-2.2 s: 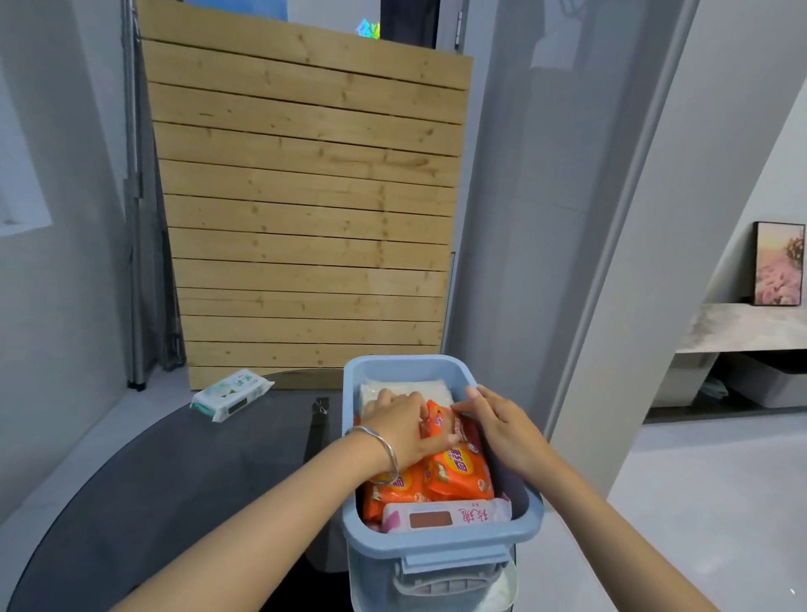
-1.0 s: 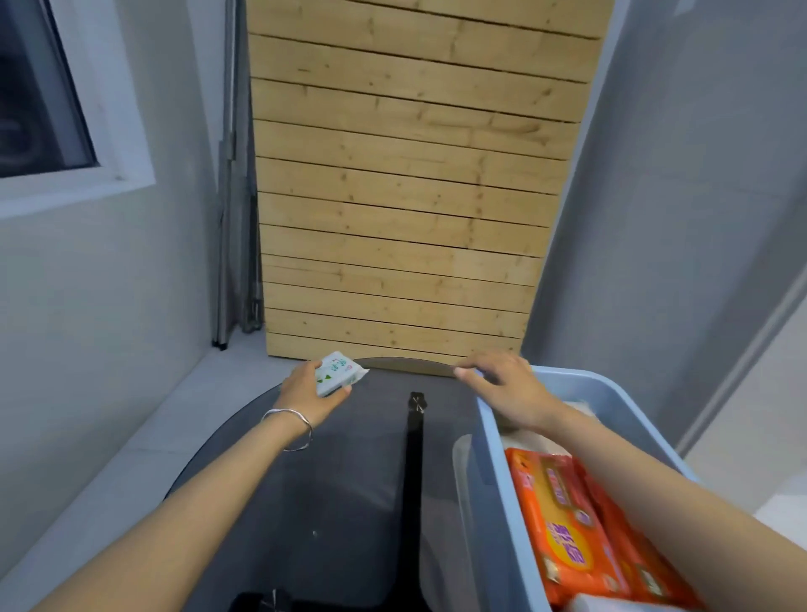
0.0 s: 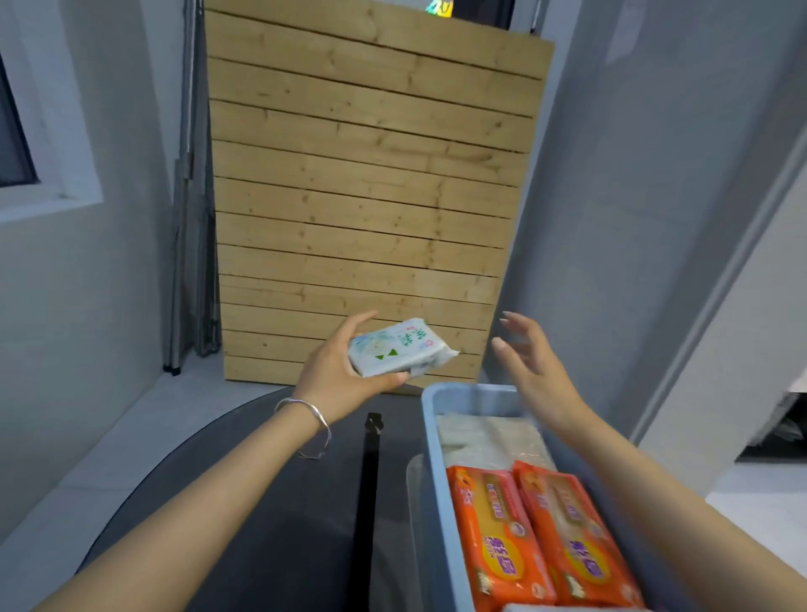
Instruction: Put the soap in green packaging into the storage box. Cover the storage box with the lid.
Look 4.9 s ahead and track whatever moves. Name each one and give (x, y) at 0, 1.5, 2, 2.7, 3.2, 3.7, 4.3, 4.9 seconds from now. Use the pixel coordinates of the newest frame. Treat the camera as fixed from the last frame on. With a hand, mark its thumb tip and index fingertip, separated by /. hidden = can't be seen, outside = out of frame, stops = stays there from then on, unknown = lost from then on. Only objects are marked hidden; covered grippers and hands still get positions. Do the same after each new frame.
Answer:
green and white soap pack: (400, 348) (326, 422) stops
blue plastic storage box: (530, 517) (530, 534) (392, 517) (324, 536) outside stops
white box lid with handle: (416, 524) (416, 524) (416, 524) (416, 524) (416, 524) (490, 567) (615, 448) (329, 338)
left hand: (416, 383)/(390, 315) (453, 415)/(460, 406) (323, 394)/(325, 383) (260, 411)/(276, 403) (593, 523)/(526, 421) (530, 585)/(458, 530) (610, 439)/(513, 382) (237, 339)/(284, 329)
right hand: (502, 345)/(507, 319) (594, 465)/(546, 465) unknown

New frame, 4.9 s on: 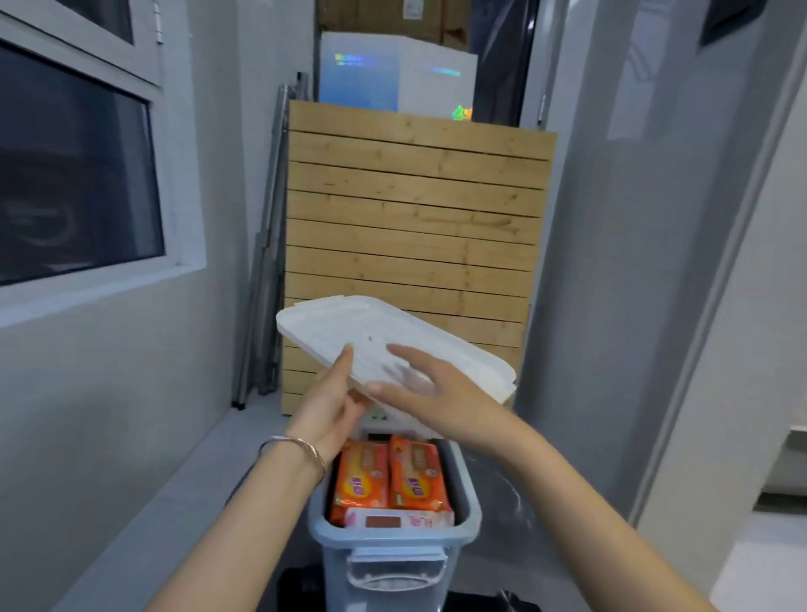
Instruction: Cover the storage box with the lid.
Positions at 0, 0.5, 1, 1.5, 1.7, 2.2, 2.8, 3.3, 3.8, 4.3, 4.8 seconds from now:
blue plastic storage box: (395, 511) (395, 511) (395, 511) (395, 511) (395, 511) (395, 511) (395, 511) (395, 511) (416, 546) (427, 510) (412, 480)
white box lid with handle: (393, 353) (355, 334) (389, 441) (391, 461) (387, 462) (390, 459) (390, 461) (388, 460) (408, 456) (426, 442) (414, 424)
left hand: (353, 343)/(374, 341) (318, 311)/(308, 290) (321, 420)/(334, 407) (334, 443)/(339, 431) (337, 442)/(345, 441) (338, 441)/(346, 441) (338, 440)/(345, 439) (337, 439)/(348, 446) (352, 451)/(358, 456) (364, 433)/(347, 447) (349, 430)/(345, 428)
right hand: (365, 386)/(378, 339) (393, 329)/(381, 307) (438, 418)/(438, 408) (438, 432)/(446, 432) (434, 452)/(446, 425) (399, 582)/(391, 500) (393, 564)/(390, 505) (393, 556)/(386, 507) (460, 518)/(497, 448) (479, 471)/(503, 452) (481, 435)/(480, 432)

